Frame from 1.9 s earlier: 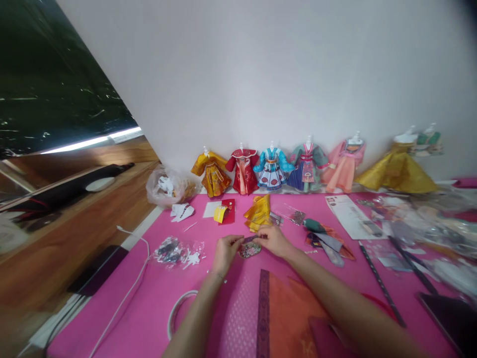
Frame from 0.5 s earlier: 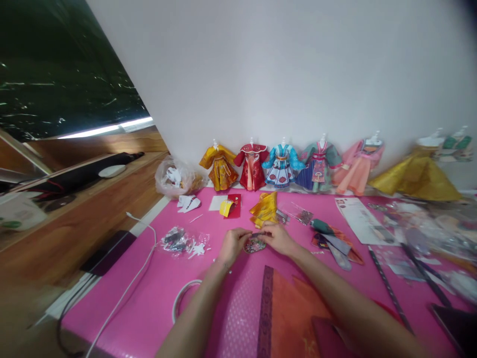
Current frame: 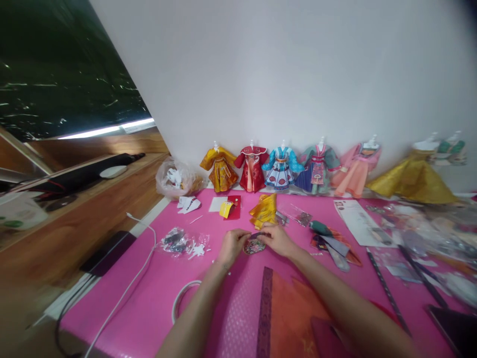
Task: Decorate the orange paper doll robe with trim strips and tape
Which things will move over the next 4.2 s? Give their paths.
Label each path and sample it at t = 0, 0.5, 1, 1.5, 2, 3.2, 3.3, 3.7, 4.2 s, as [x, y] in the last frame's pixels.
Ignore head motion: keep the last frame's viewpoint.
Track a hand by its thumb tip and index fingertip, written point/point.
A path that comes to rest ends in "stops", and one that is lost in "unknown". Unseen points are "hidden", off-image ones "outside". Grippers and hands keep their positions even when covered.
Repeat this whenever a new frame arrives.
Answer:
small clear packet with dark and white card: [256, 236] [257, 235] [257, 237] [256, 237] [257, 238] [242, 262] [240, 266] [230, 278] [208, 251]
left hand: [252, 234]/[251, 232] [252, 234]/[251, 233] [254, 235]/[253, 233] [255, 235]/[253, 233] [256, 236]/[255, 234] [231, 277]/[239, 268] [228, 283]/[237, 273] [222, 277]/[219, 267] [195, 251]/[191, 247]
right hand: [255, 236]/[255, 232] [256, 236]/[256, 233] [256, 235]/[256, 232] [256, 235]/[256, 232] [257, 236]/[257, 232] [245, 254]/[248, 266] [241, 264]/[248, 267] [233, 272]/[238, 270] [216, 247]/[218, 247]

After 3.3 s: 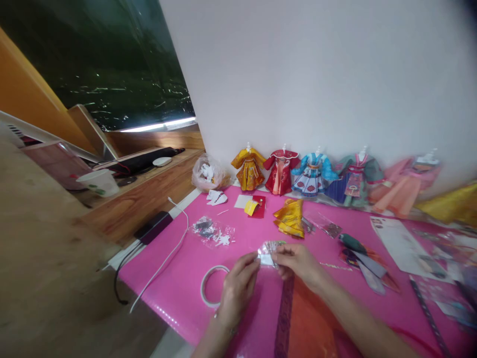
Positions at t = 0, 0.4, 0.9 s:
small clear packet with dark and white card: [267, 258] [255, 267] [233, 241]
left hand: [255, 270]/[263, 263] [247, 264]/[245, 256] [222, 238]/[218, 234]
right hand: [268, 256]/[273, 261] [258, 263]/[263, 262] [241, 238]/[241, 239]

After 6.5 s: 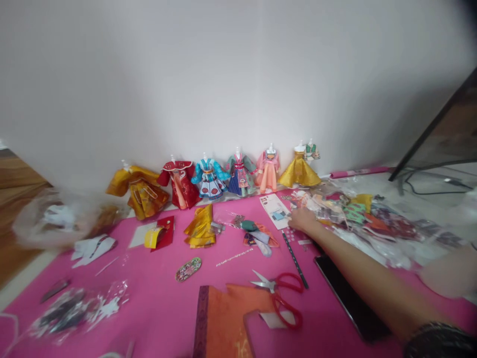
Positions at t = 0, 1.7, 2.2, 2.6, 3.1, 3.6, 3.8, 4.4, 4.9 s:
small clear packet of peach embellishments: hidden hidden hidden hidden [244, 289] [222, 338] [226, 348] outside outside
right hand: [290, 221]/[291, 215] [295, 227]/[295, 222] [296, 226]/[295, 224] unknown

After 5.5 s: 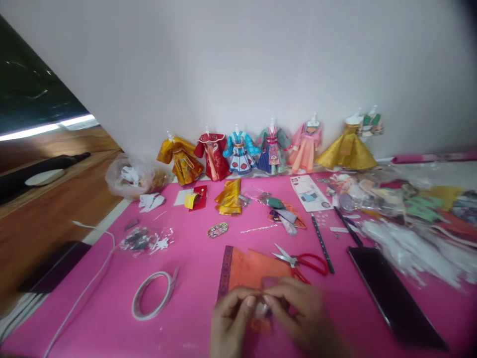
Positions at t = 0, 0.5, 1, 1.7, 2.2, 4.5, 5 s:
small clear packet of peach embellishments: [261, 308] [285, 310] [275, 317] [254, 314] [251, 311] [244, 315] [237, 316]
red-handled scissors: [299, 264] [299, 264] [299, 264] [299, 264] [299, 264] [307, 268] [292, 312]
left hand: [256, 296]/[261, 303] [277, 291]/[283, 306] [271, 298]/[272, 313] [249, 297]/[251, 301] [242, 288]/[246, 296] [245, 307]/[243, 313] [242, 304]/[240, 310]
right hand: [269, 295]/[266, 308] [291, 295]/[291, 311] [281, 295]/[281, 312] [262, 297]/[262, 313] [261, 293]/[260, 306] [314, 278]/[310, 256] [292, 334]/[281, 315]

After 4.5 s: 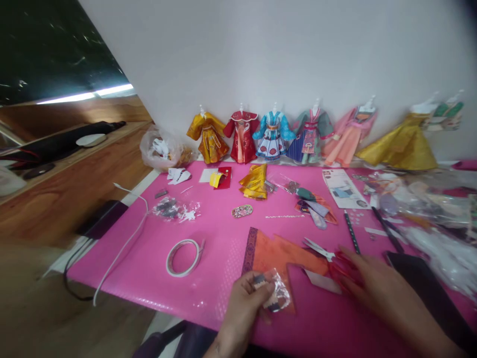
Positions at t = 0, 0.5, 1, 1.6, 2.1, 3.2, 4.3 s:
small clear packet of peach embellishments: [274, 290] [269, 290] [273, 296] [275, 299] [273, 296] [267, 293] [265, 309]
red-handled scissors: [335, 261] [330, 298] [320, 319] [321, 317] [319, 317] [311, 314] [296, 310]
left hand: [278, 283]/[270, 288] [277, 280]/[270, 285] [283, 289]/[274, 293] [286, 291]/[278, 295] [284, 293]/[275, 295] [278, 290]/[270, 292] [279, 316]/[271, 316]
right hand: [342, 271]/[339, 250] [325, 317]/[313, 298] [307, 330]/[316, 327] [309, 331]/[310, 326] [305, 332]/[308, 324] [294, 328]/[294, 322] [279, 321]/[280, 303]

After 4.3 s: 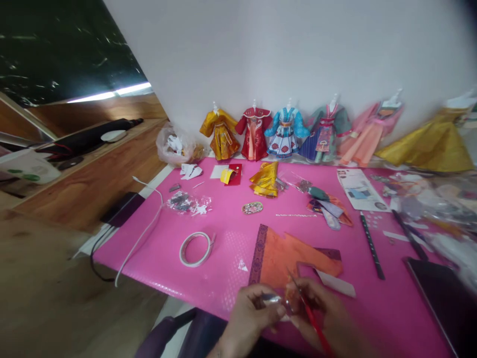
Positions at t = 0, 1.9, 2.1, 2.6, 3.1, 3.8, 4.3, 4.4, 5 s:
small clear packet of peach embellishments: [274, 302] [285, 277] [283, 265] [282, 257] [289, 255] [279, 217] [269, 208] stops
red-handled scissors: [306, 306] [314, 263] [312, 263] [364, 274] [365, 277] hidden hidden hidden hidden
left hand: [290, 310]/[281, 310] [242, 223]/[244, 218] [296, 274]/[294, 266] [292, 260]/[287, 264] [302, 259]/[296, 259] [284, 214]/[282, 218] [266, 207]/[271, 211] [264, 209]/[269, 210] [260, 208]/[264, 208]
right hand: [289, 315]/[290, 299] [289, 273]/[292, 262] [291, 270]/[292, 257] [368, 282]/[365, 269] [374, 289]/[363, 276] [282, 209]/[284, 217] [264, 199]/[271, 206] [263, 199]/[269, 205] [260, 201]/[265, 204]

